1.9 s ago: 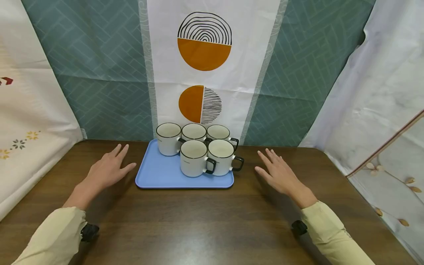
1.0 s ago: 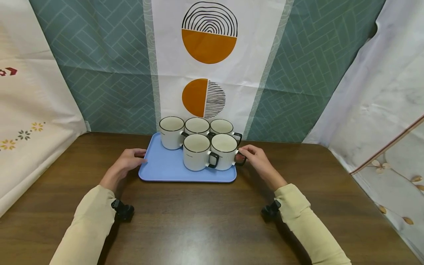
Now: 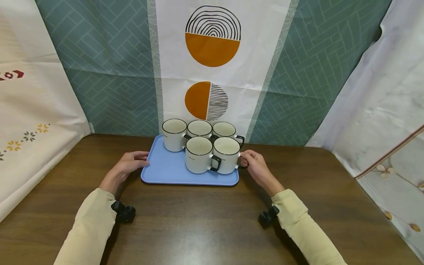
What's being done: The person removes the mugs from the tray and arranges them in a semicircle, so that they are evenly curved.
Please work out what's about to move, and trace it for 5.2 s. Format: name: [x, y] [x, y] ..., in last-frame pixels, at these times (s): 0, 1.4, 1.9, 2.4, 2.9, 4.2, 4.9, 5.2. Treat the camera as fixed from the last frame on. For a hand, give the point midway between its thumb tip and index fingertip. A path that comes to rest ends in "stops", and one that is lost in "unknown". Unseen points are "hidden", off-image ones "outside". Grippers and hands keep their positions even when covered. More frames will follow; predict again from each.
white mug with black handle: [226, 155] [264, 122] [261, 135] [259, 141] stops
right hand: [241, 156] [283, 125] [278, 135] [274, 142] [271, 142] [251, 140] [218, 155] [212, 158]

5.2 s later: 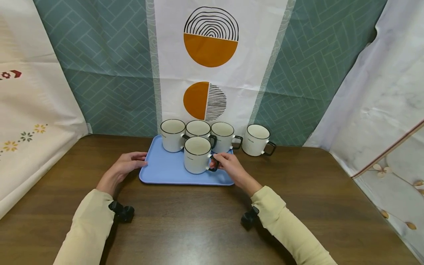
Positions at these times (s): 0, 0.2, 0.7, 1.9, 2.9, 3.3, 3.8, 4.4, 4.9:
white mug with black handle: [197, 155] [198, 155] [199, 157] [214, 146] [271, 114] [284, 120] [289, 131] [286, 145] [283, 148]
right hand: [211, 158] [209, 160] [209, 162] [230, 149] [288, 120] [300, 126] [304, 135] [299, 148] [295, 152]

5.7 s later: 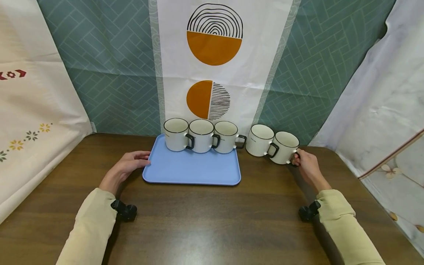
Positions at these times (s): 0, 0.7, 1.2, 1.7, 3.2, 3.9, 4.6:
white mug with black handle: [225, 137] [225, 137] [225, 137] [225, 137] [225, 137] [226, 138] [234, 137]
right hand: [295, 153] [297, 151] [294, 138] [257, 140] [234, 142] [237, 140] [250, 138]

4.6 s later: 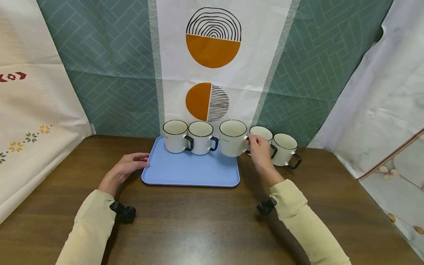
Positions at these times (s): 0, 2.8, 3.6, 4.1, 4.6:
white mug with black handle: [233, 138] [308, 164] [303, 165] stops
right hand: [248, 140] [329, 167] [322, 171] [323, 172] [323, 158]

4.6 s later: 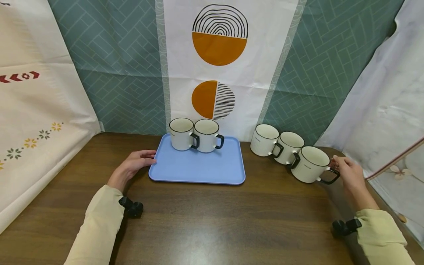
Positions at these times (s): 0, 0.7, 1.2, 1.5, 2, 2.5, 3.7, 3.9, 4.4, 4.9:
white mug with black handle: [206, 135] [206, 135] [206, 135] [206, 135] [207, 136] [210, 137] [229, 149] [236, 152] [256, 161] [274, 177]
right hand: [331, 157] [294, 134] [245, 135] [225, 135] [216, 137] [217, 141] [247, 146] [255, 148] [278, 158] [294, 172]

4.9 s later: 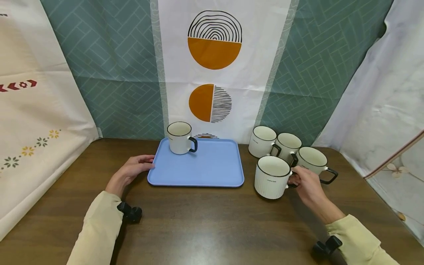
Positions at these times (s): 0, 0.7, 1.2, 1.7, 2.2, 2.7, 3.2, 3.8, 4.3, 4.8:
white mug with black handle: [272, 177] [288, 184] [299, 186] [311, 186] stops
right hand: [292, 172] [312, 183] [324, 188] [335, 188] [335, 187] [334, 180] [312, 157] [243, 150] [210, 141] [193, 139]

